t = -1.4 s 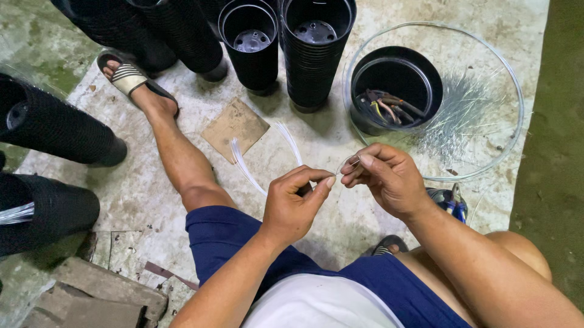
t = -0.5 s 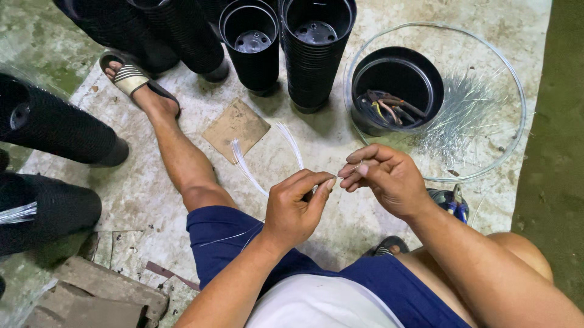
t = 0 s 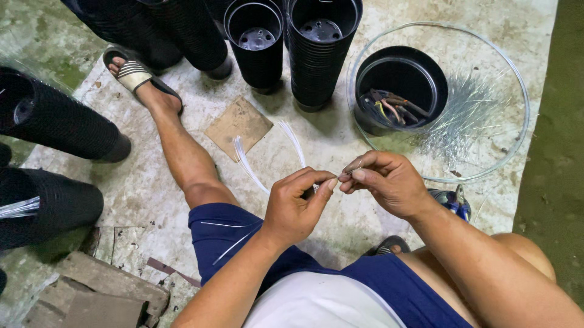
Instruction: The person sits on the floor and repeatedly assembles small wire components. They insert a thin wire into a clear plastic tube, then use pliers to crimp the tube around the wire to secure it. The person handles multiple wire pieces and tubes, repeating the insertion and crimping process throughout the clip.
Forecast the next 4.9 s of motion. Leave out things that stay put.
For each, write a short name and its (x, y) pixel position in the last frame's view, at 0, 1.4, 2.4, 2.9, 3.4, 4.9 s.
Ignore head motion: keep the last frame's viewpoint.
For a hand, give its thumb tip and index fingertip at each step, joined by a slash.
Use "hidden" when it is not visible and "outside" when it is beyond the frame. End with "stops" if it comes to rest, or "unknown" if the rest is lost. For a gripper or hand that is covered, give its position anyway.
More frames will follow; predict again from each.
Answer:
thin twisted wire strands with a hook: (335, 179) (336, 183) (342, 174) (334, 180) (330, 198) (331, 189)
left hand: (332, 183)/(334, 180) (334, 191)/(336, 190) (336, 175)/(337, 176) (335, 182)/(334, 178) (342, 201)/(341, 198) (337, 195)/(337, 190)
right hand: (360, 173)/(353, 172) (356, 185)/(353, 180) (357, 180)/(358, 174) (345, 189)/(346, 185) (356, 189)/(357, 187) (351, 187)/(354, 182)

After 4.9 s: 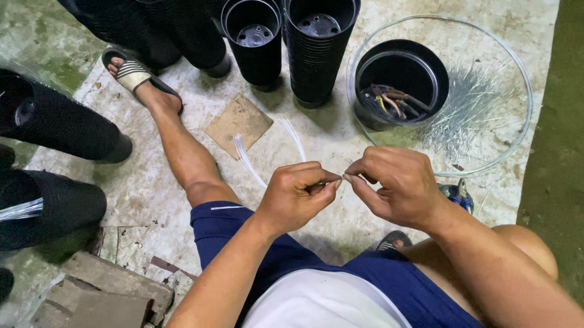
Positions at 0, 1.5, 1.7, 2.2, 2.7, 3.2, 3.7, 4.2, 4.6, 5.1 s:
thin twisted wire strands with a hook: (330, 181) (325, 166) (327, 170) (321, 181) (333, 188) (327, 186) (328, 188) (329, 189) (328, 191) (312, 186)
left hand: (337, 187)/(337, 182) (326, 169)/(325, 163) (329, 175)/(329, 170) (330, 186)/(327, 179) (331, 197)/(332, 193) (324, 188)/(326, 185) (328, 191)/(327, 187) (329, 195)/(328, 191) (329, 200)/(325, 197) (328, 185)/(329, 189)
right hand: (350, 178)/(353, 173) (337, 173)/(339, 167) (338, 172)/(341, 167) (342, 177)/(343, 180) (342, 181)/(342, 185) (351, 195)/(348, 174) (340, 191)/(340, 182) (341, 193)/(339, 185) (346, 199)/(345, 196) (339, 191)/(342, 177)

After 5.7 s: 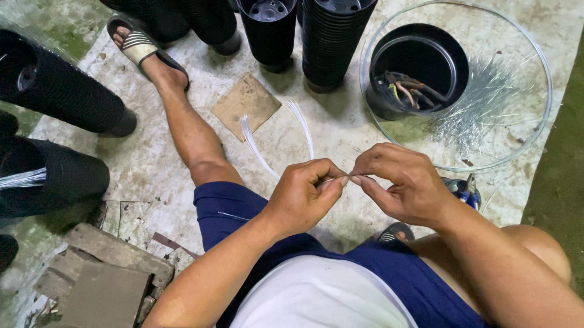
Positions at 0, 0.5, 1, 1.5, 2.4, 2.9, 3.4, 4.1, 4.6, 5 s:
thin twisted wire strands with a hook: (328, 180) (277, 186) (279, 181) (345, 169) (315, 146) (344, 115) (338, 110) (387, 119) (365, 106) (350, 101)
pliers with blue and cream handles: (472, 192) (472, 192) (472, 192) (472, 192) (463, 185) (461, 183) (438, 161) (393, 148) (395, 169) (349, 182)
left hand: (342, 183)/(341, 184) (346, 199)/(336, 200) (346, 190)/(346, 184) (349, 171)/(344, 162) (338, 177)/(342, 182) (350, 179)/(356, 181) (333, 173)/(343, 174) (346, 185)/(350, 180) (314, 170)/(313, 164) (300, 176)/(301, 171)
right hand: (354, 182)/(352, 174) (357, 191)/(358, 199) (355, 183)/(352, 187) (364, 175)/(366, 173) (424, 165)/(442, 163) (446, 207)/(462, 195) (434, 171)/(439, 151) (357, 153)/(362, 147) (366, 170)/(379, 149) (339, 198)/(343, 192)

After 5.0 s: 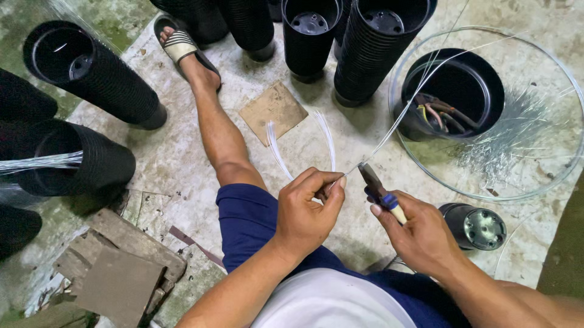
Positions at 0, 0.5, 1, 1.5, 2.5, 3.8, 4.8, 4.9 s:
thin twisted wire strands with a hook: (401, 116) (402, 119) (394, 114) (388, 109) (398, 127) (407, 125) (394, 117) (399, 119)
pliers with blue and cream handles: (381, 194) (372, 201) (371, 199) (367, 198) (367, 202) (372, 199) (365, 196) (364, 197)
left hand: (341, 184)/(342, 179) (342, 187)/(341, 182) (342, 182)/(339, 181) (338, 179)/(336, 179) (338, 180)/(341, 184) (341, 178)/(342, 180) (336, 179)/(334, 169) (336, 181)/(335, 169)
right hand: (373, 209)/(376, 204) (367, 219)/(368, 203) (367, 218)/(371, 208) (362, 214)/(370, 212) (361, 217)/(363, 206) (364, 209)/(365, 200) (360, 211)/(361, 201) (359, 212)/(358, 203)

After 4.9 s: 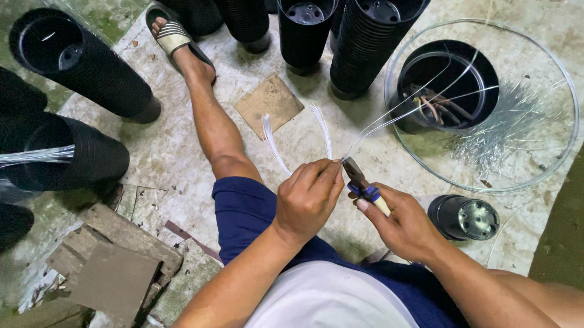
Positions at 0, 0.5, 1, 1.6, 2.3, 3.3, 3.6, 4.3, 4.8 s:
thin twisted wire strands with a hook: (400, 111) (399, 107) (396, 106) (404, 107) (402, 106) (396, 107) (392, 111) (395, 113) (387, 115)
left hand: (338, 172)/(337, 161) (339, 172)/(338, 162) (338, 170)/(338, 166) (338, 172)/(340, 170) (337, 168)/(343, 170) (337, 167)/(343, 174) (339, 173)/(345, 174) (339, 180)/(341, 176) (337, 179)/(337, 177)
right hand: (360, 205)/(358, 195) (361, 200)/(364, 194) (360, 203)/(358, 195) (361, 202)/(359, 192) (362, 203)/(366, 199) (365, 201)/(368, 194) (365, 202)/(367, 197) (371, 206)/(372, 193) (371, 207)/(373, 195)

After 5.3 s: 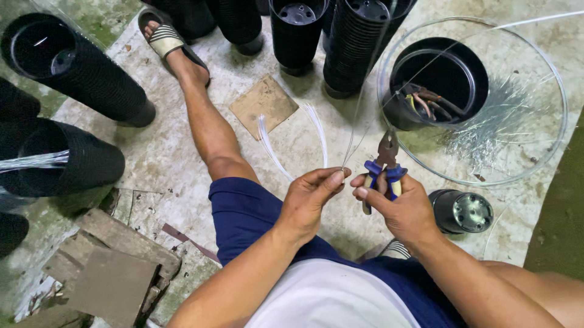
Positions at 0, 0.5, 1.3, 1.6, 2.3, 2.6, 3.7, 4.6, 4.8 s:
thin twisted wire strands with a hook: (363, 114) (352, 117) (291, 145) (271, 158) (272, 169) (283, 169) (309, 146) (383, 142) (510, 100)
pliers with blue and cream handles: (385, 169) (374, 176) (354, 199) (342, 219) (352, 205) (361, 198) (384, 170) (493, 162) outside
left hand: (338, 177)/(346, 172) (348, 178)/(357, 180) (310, 160)/(317, 162) (245, 131)/(253, 129) (217, 128)/(222, 127) (215, 122)/(221, 123) (315, 152)/(326, 148) (264, 149)/(271, 149) (279, 165)/(285, 167)
right hand: (360, 190)/(381, 197) (356, 193)/(360, 182) (344, 212)/(349, 207) (346, 232)/(344, 225) (345, 225)/(343, 218) (352, 217)/(353, 210) (371, 192)/(368, 184) (474, 183)/(483, 183) outside

